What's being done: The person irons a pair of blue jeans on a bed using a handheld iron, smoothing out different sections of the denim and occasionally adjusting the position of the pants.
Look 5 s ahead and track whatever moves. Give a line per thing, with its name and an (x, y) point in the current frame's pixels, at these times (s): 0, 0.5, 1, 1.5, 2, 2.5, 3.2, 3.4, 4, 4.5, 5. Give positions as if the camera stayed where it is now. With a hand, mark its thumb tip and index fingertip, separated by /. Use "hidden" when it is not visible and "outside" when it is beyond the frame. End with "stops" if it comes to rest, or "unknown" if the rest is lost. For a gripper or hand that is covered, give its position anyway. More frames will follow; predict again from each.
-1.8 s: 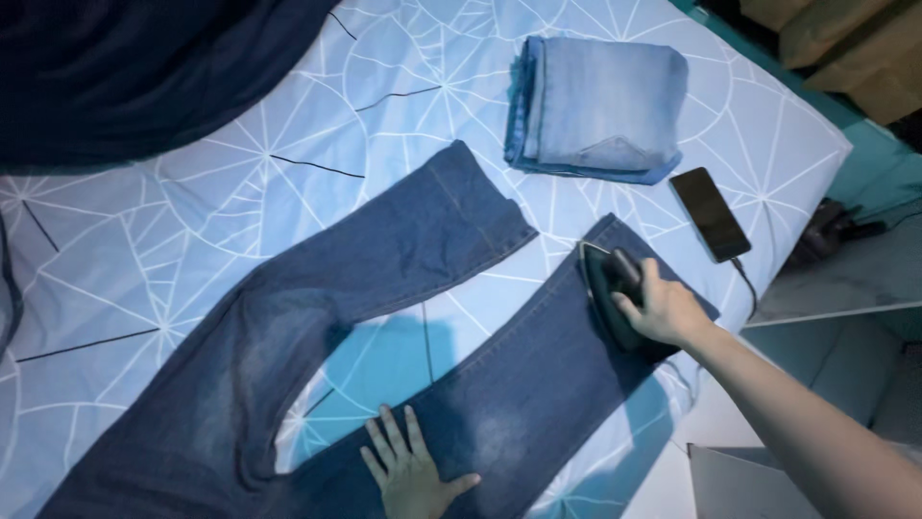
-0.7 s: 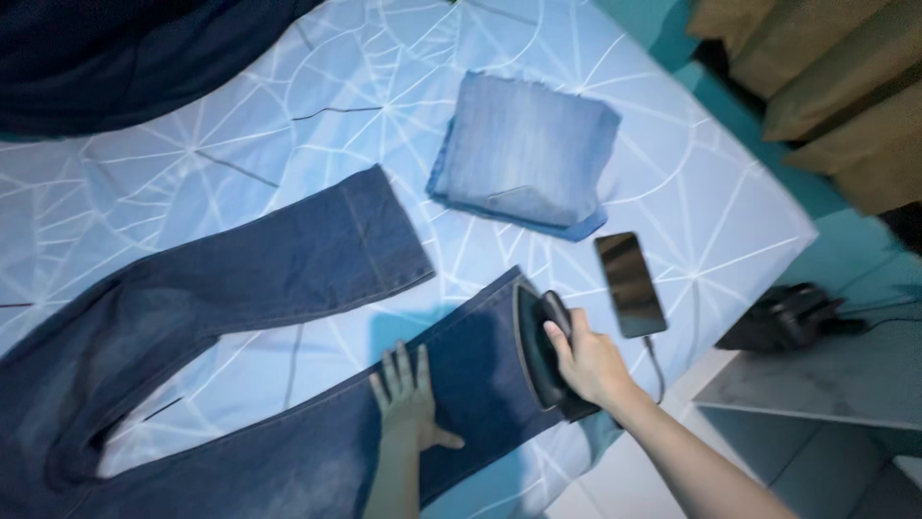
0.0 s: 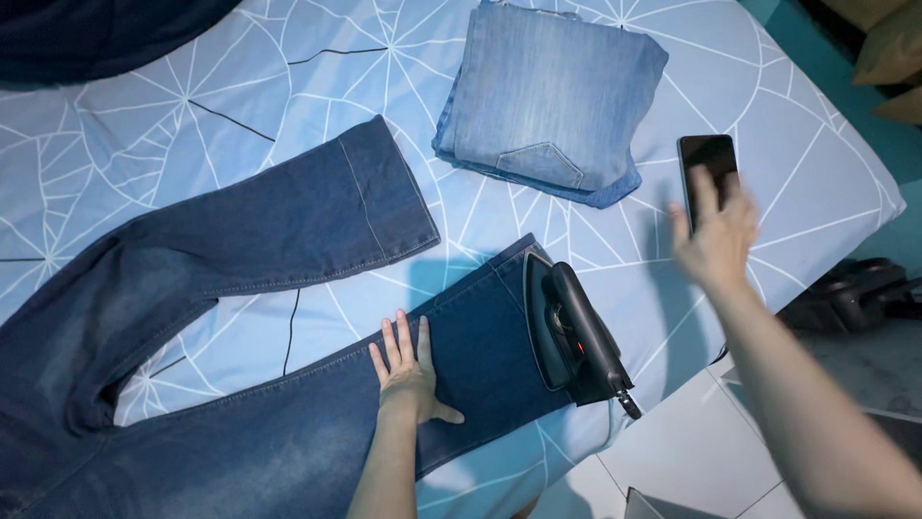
black clothes iron: (571, 332) (580, 396) (567, 391) (586, 384) (480, 394) (510, 372) (449, 380) (351, 441) (192, 463) outside outside
dark blue jeans: (89, 432) (89, 432) (89, 432) (89, 432) (89, 432) (89, 432) (89, 432) (89, 432) (89, 432) (90, 404) (98, 412)
left hand: (462, 425)/(418, 316) (453, 415)/(411, 308) (450, 422)/(412, 310) (451, 428)/(409, 320) (374, 456)/(331, 423) (367, 459)/(329, 425) outside outside outside outside outside
right hand: (664, 222)/(690, 178) (578, 375)/(590, 322) (570, 381)/(579, 327) (584, 380)/(588, 319) (478, 390)/(450, 321) (513, 376)/(505, 334) (453, 415)/(430, 381) (360, 477)/(343, 447) (184, 486)/(172, 447) outside outside

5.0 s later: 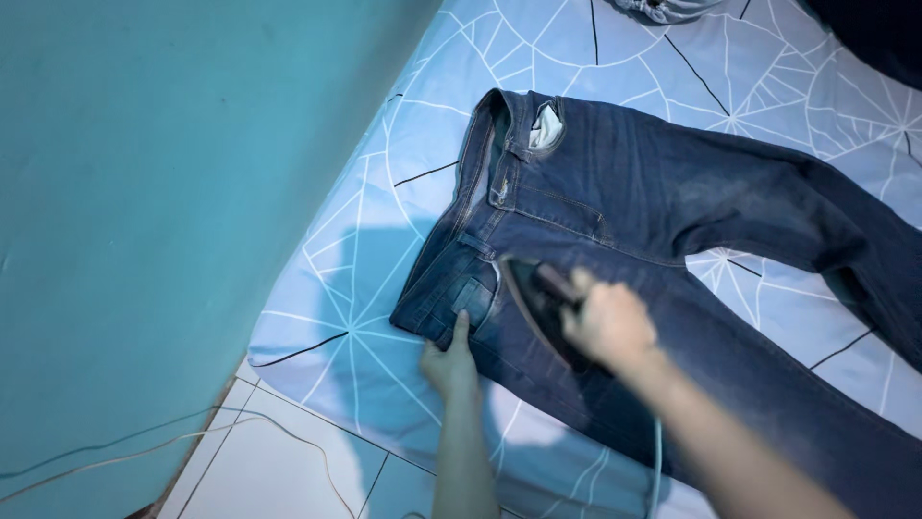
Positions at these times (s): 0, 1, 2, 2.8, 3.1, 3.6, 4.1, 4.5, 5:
black clothes iron: (549, 308) (534, 268) (478, 355) (542, 372) (531, 360) (651, 391) (768, 417) (812, 380) (862, 424)
dark blue jeans: (671, 264) (686, 259) (670, 265) (670, 258) (672, 264) (666, 287) (673, 279) stops
left hand: (464, 319)/(456, 321) (456, 320)/(462, 325) (394, 318)/(390, 312) (394, 322)/(396, 315) (397, 320)/(401, 313) (393, 328)/(396, 321) (533, 315)/(531, 292) (711, 265)/(717, 246) (684, 344)/(682, 309)
right hand: (574, 310)/(583, 282) (550, 262)/(554, 237) (498, 342)/(495, 303) (548, 387)/(530, 343) (544, 383)/(529, 342) (668, 414)/(667, 376) (793, 432)/(805, 399) (835, 392)/(853, 364) (870, 457)/(868, 426)

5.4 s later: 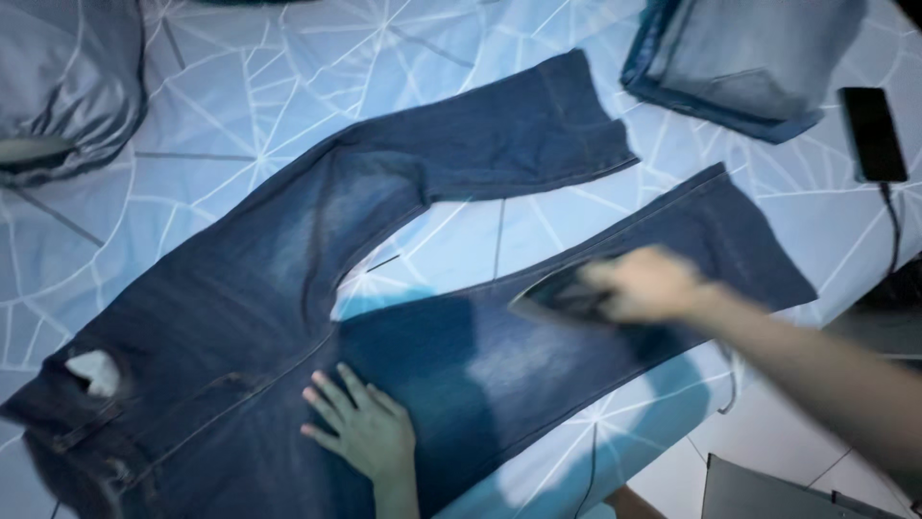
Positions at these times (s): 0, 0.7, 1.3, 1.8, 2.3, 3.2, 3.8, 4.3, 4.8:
black clothes iron: (583, 294) (670, 262) (644, 344) (724, 284) (744, 210) (782, 247) (670, 325) (637, 327) (437, 475)
dark blue jeans: (323, 332) (323, 332) (323, 332) (323, 332) (323, 332) (323, 332) (323, 332) (323, 332) (337, 317)
left hand: (377, 383)/(347, 361) (467, 400)/(429, 389) (472, 451)/(425, 448) (550, 348)/(508, 342) (552, 349)/(510, 340) (551, 354)/(509, 343) (541, 358)/(499, 347) outside outside
right hand: (611, 310)/(595, 283) (684, 268)/(672, 246) (662, 370)/(643, 339) (748, 280)/(738, 255) (759, 196)/(765, 176) (799, 241)/(812, 223) (692, 332)/(673, 310) (664, 326)/(644, 301) (460, 475)/(429, 450)

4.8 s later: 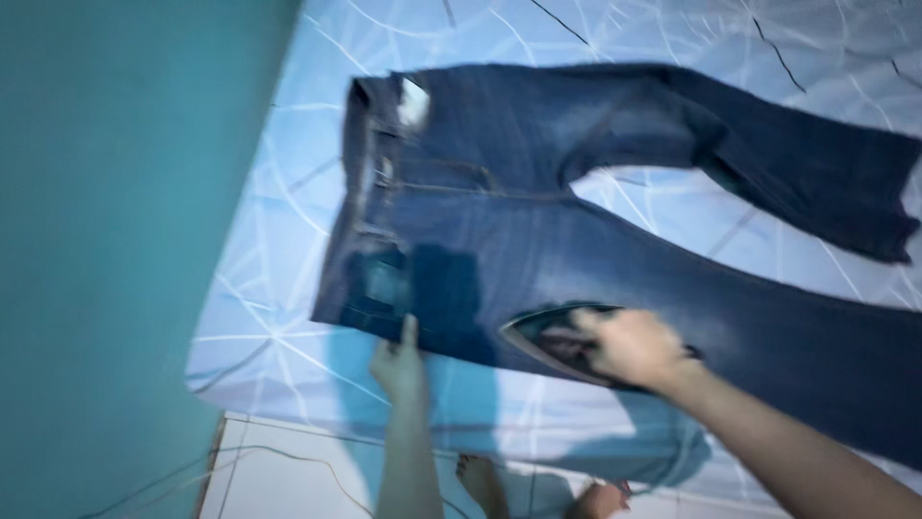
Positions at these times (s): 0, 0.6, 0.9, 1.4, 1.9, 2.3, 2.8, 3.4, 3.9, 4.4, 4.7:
black clothes iron: (576, 343) (520, 279) (487, 246) (596, 300) (567, 129) (575, 119) (532, 101) (577, 117) (476, 129) (498, 84) (474, 130)
dark blue jeans: (559, 196) (566, 203) (568, 209) (562, 218) (566, 205) (582, 226) (580, 220) (587, 222) (573, 193) (584, 194) (581, 199)
left hand: (411, 320)/(408, 327) (438, 327)/(436, 331) (440, 330)/(438, 334) (429, 322)/(426, 326) (411, 95)/(391, 87) (487, 93)/(474, 125) (446, 99)/(447, 125) (462, 80)/(461, 119) (390, 96)/(359, 106) (388, 121)/(384, 137) (378, 127)/(380, 144)
right hand: (598, 355)/(582, 323) (537, 290)/(545, 266) (495, 245)/(499, 209) (618, 302)/(614, 258) (594, 125)/(584, 93) (599, 117)/(595, 95) (553, 99)/(547, 89) (615, 114)/(599, 94) (498, 130)/(482, 110) (512, 77)/(510, 69) (491, 136)/(472, 116)

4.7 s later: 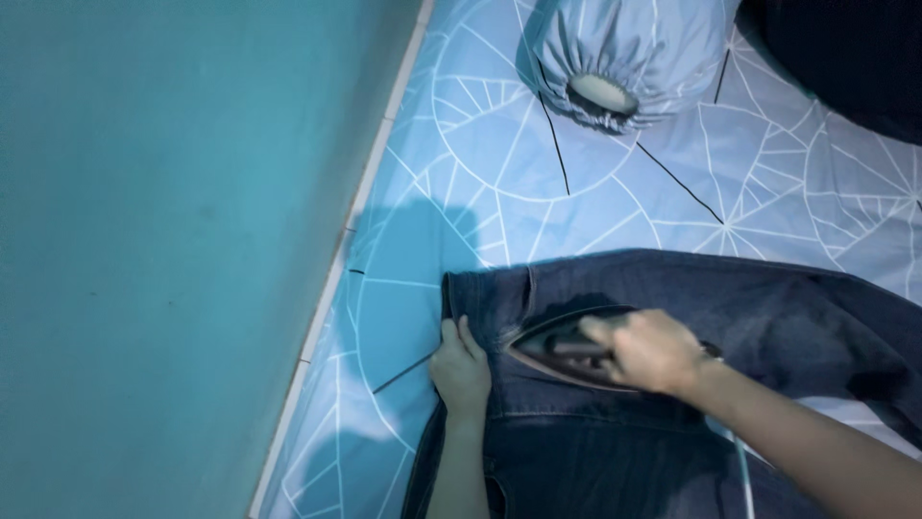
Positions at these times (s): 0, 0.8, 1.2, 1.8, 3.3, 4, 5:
black clothes iron: (585, 347) (594, 300) (601, 326) (524, 320) (548, 341) (578, 315) (708, 368)
dark blue jeans: (691, 428) (692, 424) (691, 438) (669, 419) (669, 440) (688, 452) (680, 452)
left hand: (465, 318)/(463, 334) (460, 320)/(458, 337) (469, 315)/(468, 331) (448, 288)/(453, 307) (463, 306)/(460, 306) (452, 304)/(452, 307) (451, 308)/(448, 311)
right hand: (608, 365)/(582, 325) (624, 313)/(618, 287) (627, 347)/(615, 300) (533, 326)/(542, 289) (570, 355)/(548, 318) (605, 328)/(612, 298) (744, 397)/(715, 347)

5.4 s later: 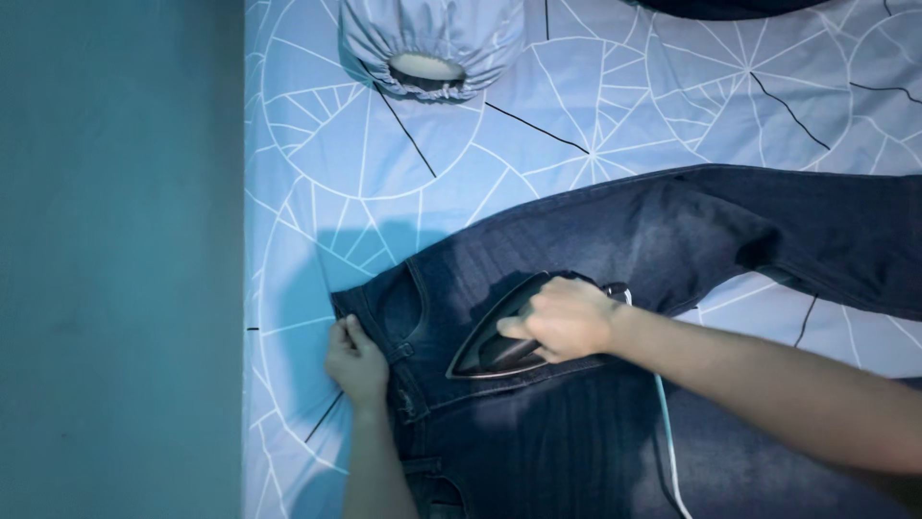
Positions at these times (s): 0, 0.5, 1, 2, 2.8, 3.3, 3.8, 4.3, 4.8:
black clothes iron: (516, 333) (581, 308) (556, 310) (556, 310) (556, 310) (547, 303) (690, 269) (698, 262) (732, 235)
dark blue jeans: (619, 363) (603, 362) (639, 336) (659, 289) (626, 343) stops
left hand: (349, 315)/(352, 322) (340, 324)/(338, 329) (456, 235)/(439, 226) (742, 181)/(705, 182) (578, 156)/(569, 154) (406, 309)/(406, 277) (497, 316)/(478, 294) (667, 361)/(658, 342) (670, 365)/(660, 349)
right hand: (544, 343)/(507, 324) (629, 327)/(596, 307) outside outside (716, 287)/(720, 232) (565, 317)/(553, 291) (724, 283)/(690, 253) (739, 272)/(716, 253) (763, 233)/(743, 216)

